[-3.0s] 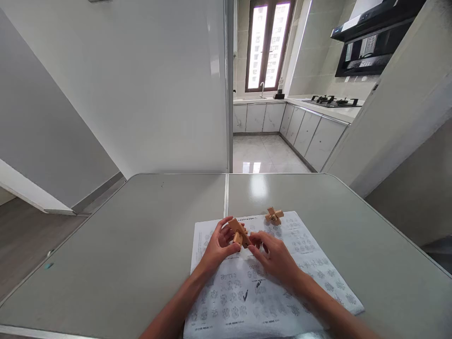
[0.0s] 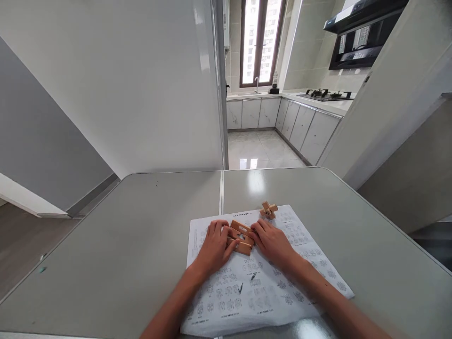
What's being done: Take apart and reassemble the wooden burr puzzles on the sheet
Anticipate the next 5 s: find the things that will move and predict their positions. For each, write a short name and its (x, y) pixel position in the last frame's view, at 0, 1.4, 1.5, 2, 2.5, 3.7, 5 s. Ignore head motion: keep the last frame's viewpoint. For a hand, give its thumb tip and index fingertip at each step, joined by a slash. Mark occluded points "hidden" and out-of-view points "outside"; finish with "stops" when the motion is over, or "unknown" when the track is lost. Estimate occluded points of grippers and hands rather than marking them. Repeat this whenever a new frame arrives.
dark wooden burr puzzle: (241, 237) (211, 222) (208, 221) (202, 225) stops
light wooden burr puzzle: (268, 210) (268, 211) (268, 211) (243, 231) (237, 239) stops
left hand: (236, 240)/(234, 238) (220, 225)/(213, 214) (217, 223)/(209, 214) (241, 246)/(235, 220) (247, 258)/(238, 229) (245, 254)/(241, 228) (233, 230)/(239, 236)
right hand: (252, 231)/(253, 234) (264, 215)/(263, 212) (264, 216)/(263, 212) (251, 234)/(251, 235) (245, 241)/(246, 243) (246, 245)/(243, 239) (244, 248)/(243, 243)

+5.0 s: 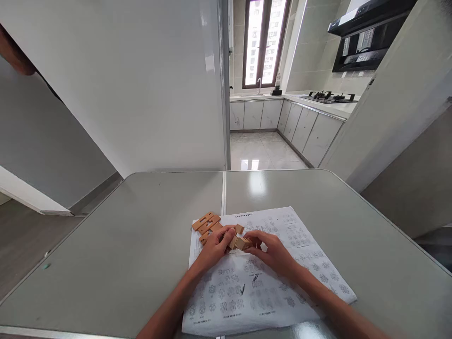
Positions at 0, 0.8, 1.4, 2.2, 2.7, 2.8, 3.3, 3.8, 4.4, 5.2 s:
light wooden burr puzzle: (239, 239) (238, 232) (242, 232) (239, 235) (239, 237) (236, 236) (228, 235) (221, 235) stops
left hand: (236, 230)/(242, 237) (241, 235)/(241, 227) (243, 238)/(244, 228) (237, 244)/(237, 228) (248, 255)/(236, 226) (247, 253)/(234, 226) (232, 242)/(227, 219) (204, 249)/(199, 216) (205, 238)/(209, 217) (203, 242)/(205, 220)
right hand: (246, 248)/(246, 244) (250, 238)/(248, 234) (251, 236)/(250, 235) (254, 234)/(254, 235) (251, 239)/(250, 244) (250, 242)/(246, 244) (246, 247)/(235, 240) (247, 248)/(240, 245) stops

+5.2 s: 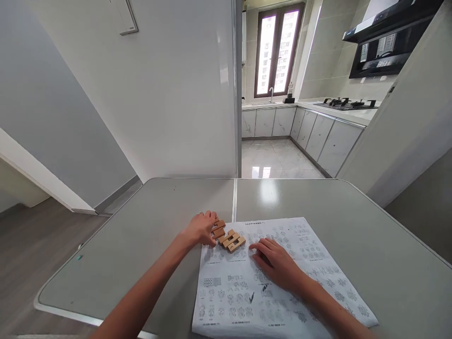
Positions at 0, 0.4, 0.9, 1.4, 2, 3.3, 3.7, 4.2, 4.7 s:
dark wooden burr puzzle: (218, 228) (211, 224) (207, 226) (208, 225) (208, 227) (267, 237) (251, 227) stops
left hand: (214, 245)/(216, 224) (207, 240)/(211, 220) (206, 241)/(207, 222) (203, 241)/(205, 224) (203, 243)/(204, 229) (271, 243)/(264, 242) (257, 229)/(251, 230) (253, 226)/(256, 225) (248, 231)/(254, 235)
right hand: (256, 255)/(250, 252) (256, 254)/(250, 252) (257, 254)/(251, 252) (257, 254)/(250, 253) (257, 254)/(250, 253) (268, 232)/(266, 233) (268, 230)/(270, 234) (266, 231)/(270, 236) (280, 220)/(277, 232)

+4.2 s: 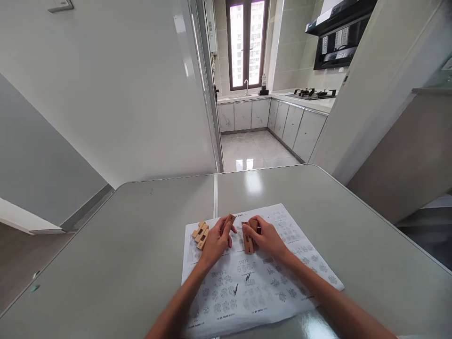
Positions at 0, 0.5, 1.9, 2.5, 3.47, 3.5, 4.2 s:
dark notched wooden slat: (254, 228) (255, 233) (247, 239) (252, 224) (241, 225) (241, 225) (237, 224)
left hand: (232, 223)/(235, 221) (228, 228)/(234, 231) (228, 223)/(230, 229) (228, 225)/(231, 230) (230, 226)/(236, 227) (230, 226)/(236, 227) (230, 229)/(231, 215)
right hand: (245, 225)/(250, 229) (257, 213)/(256, 224) (251, 224)/(254, 225) (247, 234)/(246, 210) (249, 220)/(246, 224) (249, 219)/(246, 225) (247, 223)/(245, 226)

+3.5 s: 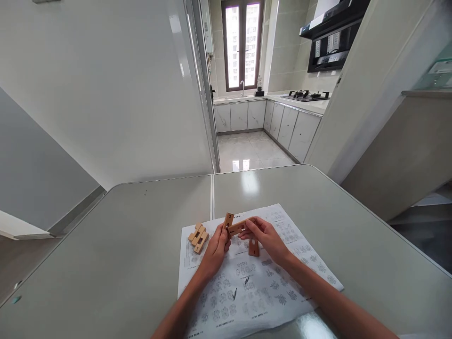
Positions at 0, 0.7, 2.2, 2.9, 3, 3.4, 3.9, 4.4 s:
dark wooden burr puzzle: (228, 223) (224, 222) (231, 233) (237, 229) (238, 228) (238, 244) (224, 226) (229, 228)
dark notched wooden slat: (239, 227) (235, 226) (237, 231) (239, 233) (240, 234) (242, 252) (228, 225) (235, 227)
dark slotted wooden slat: (254, 246) (254, 246) (254, 246) (254, 246) (254, 246) (254, 246) (254, 246) (243, 235)
left hand: (228, 229)/(234, 229) (228, 231)/(229, 217) (236, 237)/(244, 226) (236, 248)/(244, 225) (232, 246)/(242, 223) (236, 245)/(248, 242) (220, 225)/(226, 226) (226, 227)/(233, 227)
right hand: (248, 221)/(244, 227) (246, 225)/(243, 228) (240, 241)/(239, 252) (243, 237)/(241, 246) (245, 237)/(246, 247) (248, 251)/(254, 269) (248, 240)/(249, 224) (253, 247)/(247, 220)

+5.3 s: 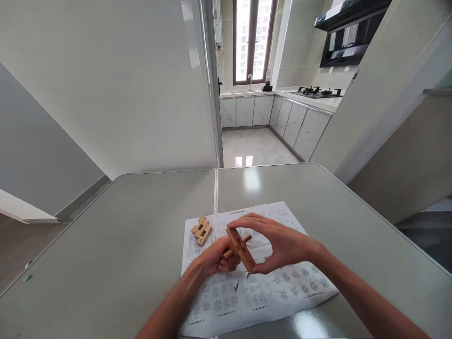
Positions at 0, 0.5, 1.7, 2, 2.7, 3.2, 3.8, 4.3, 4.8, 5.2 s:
dark wooden burr puzzle: (235, 249) (234, 251) (239, 230) (239, 234) (241, 244) (242, 247) (242, 250) (245, 247) (259, 204) (272, 199)
dark slotted wooden slat: (241, 250) (239, 254) (240, 233) (234, 242) hidden hidden hidden hidden hidden hidden
left hand: (243, 243)/(233, 253) (244, 244)/(239, 256) (235, 228)/(237, 230) (233, 227)/(233, 217) (232, 231)/(237, 224) (234, 229)/(238, 233) (235, 227)/(239, 239) (237, 228)/(248, 233) (222, 219)/(227, 212) (192, 218)/(194, 216)
right hand: (254, 270)/(228, 229) (255, 270)/(224, 237) (249, 231)/(241, 222) (249, 235)/(240, 225) (247, 244)/(243, 236) (248, 242)/(249, 239) (246, 242)/(247, 240) (247, 237)/(242, 232) (265, 213)/(263, 210) (275, 210)/(274, 202)

